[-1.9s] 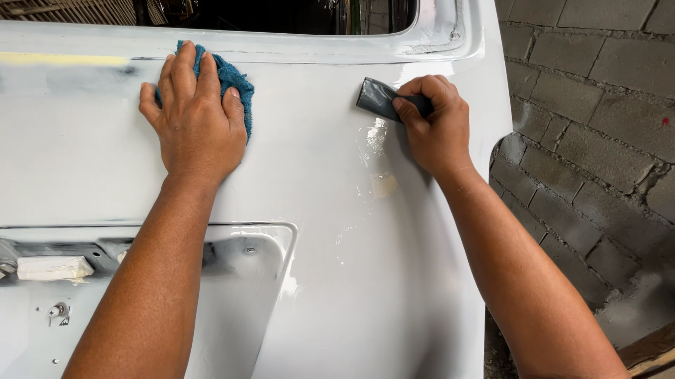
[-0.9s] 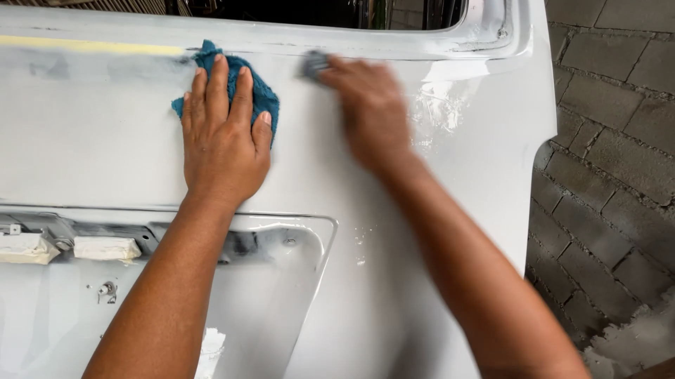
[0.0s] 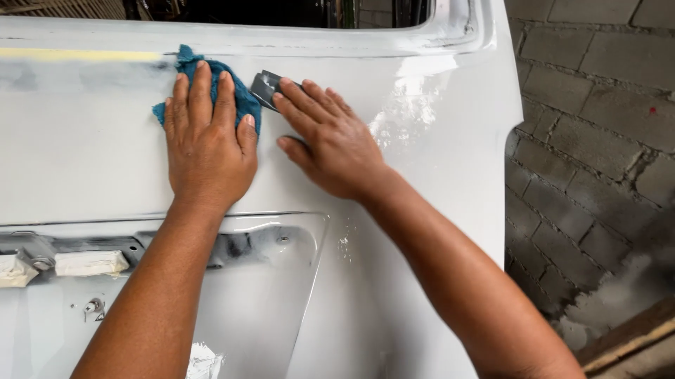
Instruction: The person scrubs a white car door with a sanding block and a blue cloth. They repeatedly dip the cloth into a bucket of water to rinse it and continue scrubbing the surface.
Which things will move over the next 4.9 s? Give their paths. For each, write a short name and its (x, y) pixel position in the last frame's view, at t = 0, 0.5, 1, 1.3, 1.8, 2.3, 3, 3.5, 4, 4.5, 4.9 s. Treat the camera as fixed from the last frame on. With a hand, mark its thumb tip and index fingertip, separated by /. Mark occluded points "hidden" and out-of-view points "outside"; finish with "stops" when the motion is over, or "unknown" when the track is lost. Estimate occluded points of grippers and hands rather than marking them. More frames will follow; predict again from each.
blue cloth: (209, 88) (220, 91) (278, 112) (368, 129) (395, 136) (403, 137) (401, 151) (357, 100) (440, 301) (430, 319) (405, 320)
dark gray sanding block: (271, 91) (371, 133) (499, 72) (437, 138) (535, 70) (551, 33) (452, 147) (449, 204) (460, 66) (448, 93) (496, 47)
left hand: (248, 120)/(226, 78) (259, 122)/(239, 79) (310, 143)/(291, 99) (399, 164)/(390, 117) (427, 169)/(417, 124) (433, 171)/(424, 125) (433, 183)/(420, 136) (392, 127)/(377, 79) (459, 347)/(463, 302) (454, 369)/(465, 322) (433, 368)/(438, 319)
right hand: (284, 135)/(286, 89) (372, 217)/(371, 154) (467, 123)/(498, 79) (441, 204)/(447, 144) (501, 104)/(540, 72) (512, 70)/(545, 34) (451, 218)/(453, 157) (462, 265)/(460, 213) (445, 126)/(460, 69) (443, 163)/(455, 102) (462, 99)/(496, 50)

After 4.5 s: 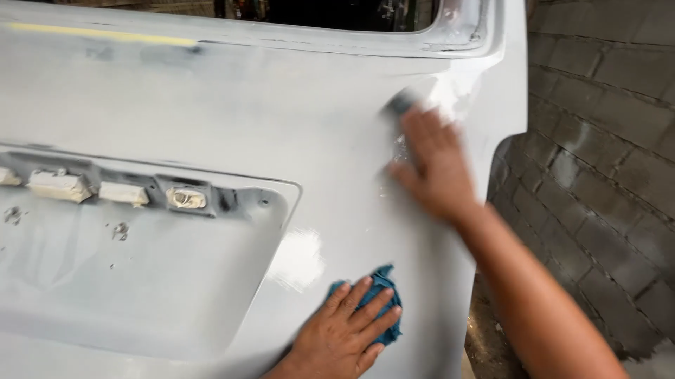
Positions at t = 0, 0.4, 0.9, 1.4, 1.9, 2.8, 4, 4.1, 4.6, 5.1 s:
blue cloth: (369, 305) (346, 301) (343, 307) (343, 338) (324, 218) (344, 225) (349, 223) (351, 222) (350, 226) (444, 100)
dark gray sanding block: (400, 106) (452, 71) (454, 80) (425, 137) (386, 270) (460, 133) (451, 120) (442, 146) (453, 104) (380, 330)
left hand: (382, 354)/(399, 313) (363, 349)/(374, 305) (358, 355)/(371, 311) outside/(365, 352) (347, 255)/(350, 211) (371, 260)/(371, 221) (378, 252)/(375, 212) (379, 253)/(375, 212) (378, 256)/(373, 215) (474, 134)/(474, 98)
right hand: (392, 166)/(408, 115) (421, 114)/(456, 74) (422, 124)/(457, 88) (411, 182)/(432, 141) (390, 326)/(394, 277) (442, 184)/(468, 139) (432, 175)/(455, 130) (425, 198)/(448, 153) (436, 158)/(457, 114) outside/(390, 340)

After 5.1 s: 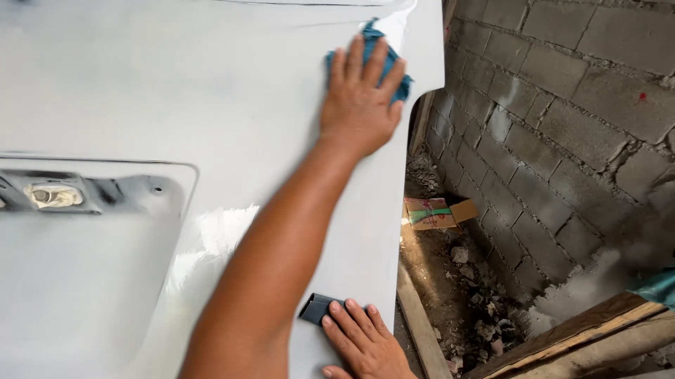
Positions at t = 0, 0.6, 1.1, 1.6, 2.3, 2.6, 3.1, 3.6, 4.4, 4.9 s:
blue cloth: (371, 63) (339, 75) (260, 112) (173, 317) (148, 346) (147, 344) (214, 324) (291, 185) (330, 345) (51, 370)
dark gray sanding block: (320, 310) (327, 317) (322, 323) (281, 93) (173, 296) (239, 94) (303, 114) (340, 124) (257, 219) (138, 375)
left hand: (403, 102)/(402, 60) (371, 115)/(371, 68) (292, 155)/(288, 107) (214, 350)/(202, 310) (178, 378)/(169, 335) outside/(170, 337) (230, 367)/(243, 323) (302, 230)/(309, 181) outside/(344, 337) outside/(66, 350)
right hand: (325, 367)/(329, 318) (331, 374)/(336, 326) outside/(325, 335) (272, 163)/(282, 105) (208, 347)/(171, 307) (232, 167)/(241, 110) (279, 167)/(306, 125) (329, 172)/(343, 134) (271, 267)/(259, 231) outside/(149, 371)

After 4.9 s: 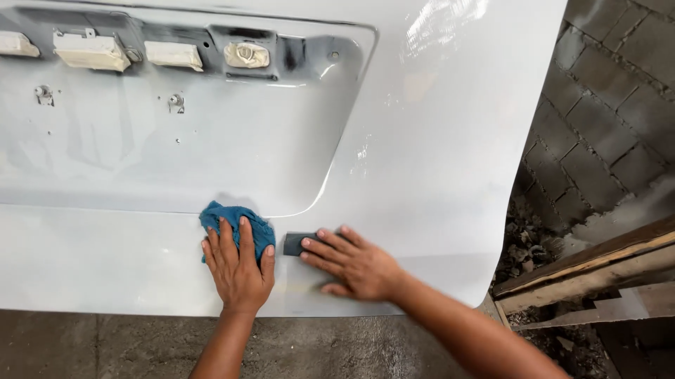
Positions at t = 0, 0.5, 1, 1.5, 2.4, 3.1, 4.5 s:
blue cloth: (236, 232) (237, 236) (245, 239) (274, 243) (317, 243) (404, 247) (368, 280)
dark gray sanding block: (302, 244) (313, 245) (371, 244) (408, 244) (390, 257) (466, 259) (477, 243)
left hand: (270, 247)/(243, 219) (272, 252)/(246, 222) (278, 257)/(253, 227) (309, 265)/(289, 231) (344, 270)/(334, 235) (425, 285)/(430, 248) (376, 314)/(384, 283)
right hand: (327, 279)/(313, 241) (344, 278)/(325, 242) (372, 286)/(374, 253) (399, 284)/(411, 252) (381, 304)/(392, 266) (450, 301)/(470, 273) (456, 276)/(480, 250)

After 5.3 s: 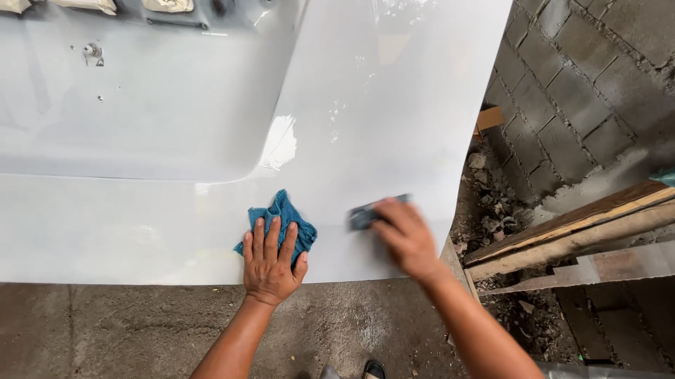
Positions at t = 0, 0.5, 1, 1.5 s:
dark gray sanding block: (376, 214) (369, 217) (375, 203) (403, 191)
right hand: (380, 229)/(375, 222) (367, 241)/(367, 226) (367, 230)/(370, 211) (386, 223)/(398, 194)

